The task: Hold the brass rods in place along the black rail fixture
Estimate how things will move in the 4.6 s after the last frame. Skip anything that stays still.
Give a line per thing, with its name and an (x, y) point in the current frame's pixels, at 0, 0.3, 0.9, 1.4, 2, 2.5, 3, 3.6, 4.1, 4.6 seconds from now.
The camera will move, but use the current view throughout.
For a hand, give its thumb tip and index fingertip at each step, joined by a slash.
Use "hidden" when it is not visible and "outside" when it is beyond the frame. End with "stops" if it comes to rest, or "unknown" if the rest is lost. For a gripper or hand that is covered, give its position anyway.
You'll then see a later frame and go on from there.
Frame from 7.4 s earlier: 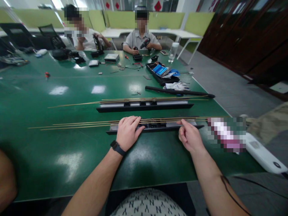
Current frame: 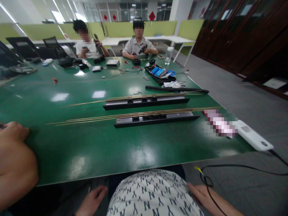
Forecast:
left hand: (110, 187)/(108, 194) (113, 190)/(112, 198) (145, 160)/(146, 153) (150, 130)/(152, 125) (142, 118)/(143, 113) (141, 117)/(142, 112) (139, 117)/(140, 112) (140, 118)/(140, 113) (138, 118)/(138, 112) (138, 118)/(138, 111)

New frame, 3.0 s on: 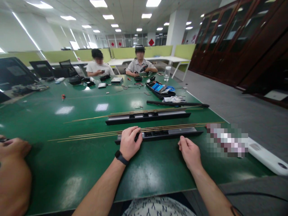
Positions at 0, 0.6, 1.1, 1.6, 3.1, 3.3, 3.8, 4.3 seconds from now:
right hand: (181, 136)/(179, 146) (181, 136)/(179, 146) (181, 136)/(179, 144) (183, 128)/(181, 133) (179, 126)/(177, 130) stops

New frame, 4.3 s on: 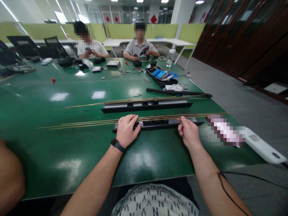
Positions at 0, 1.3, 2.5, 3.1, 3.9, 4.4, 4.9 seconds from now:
thin brass rod: (133, 122) (131, 123) (132, 122) (130, 121) (130, 121) (129, 121) (127, 121)

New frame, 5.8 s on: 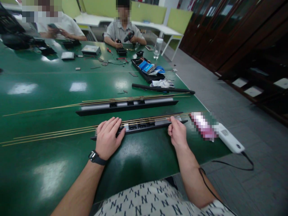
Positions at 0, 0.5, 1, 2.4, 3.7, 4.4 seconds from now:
thin brass rod: (108, 128) (112, 127) (120, 127) (129, 124) (134, 123) (136, 123)
right hand: (172, 115)/(169, 120) (171, 116)/(169, 121) (171, 116)/(170, 120) (172, 115)/(170, 120) (176, 115)/(174, 119) (177, 114)/(175, 119)

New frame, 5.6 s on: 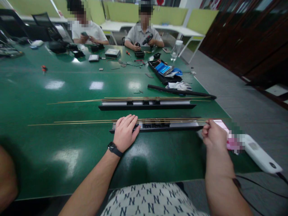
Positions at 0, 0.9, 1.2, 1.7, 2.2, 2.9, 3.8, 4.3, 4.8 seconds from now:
thin brass rod: hidden (167, 122) (166, 123) (162, 123) (154, 122) (141, 123) (136, 123) (132, 123) (132, 123)

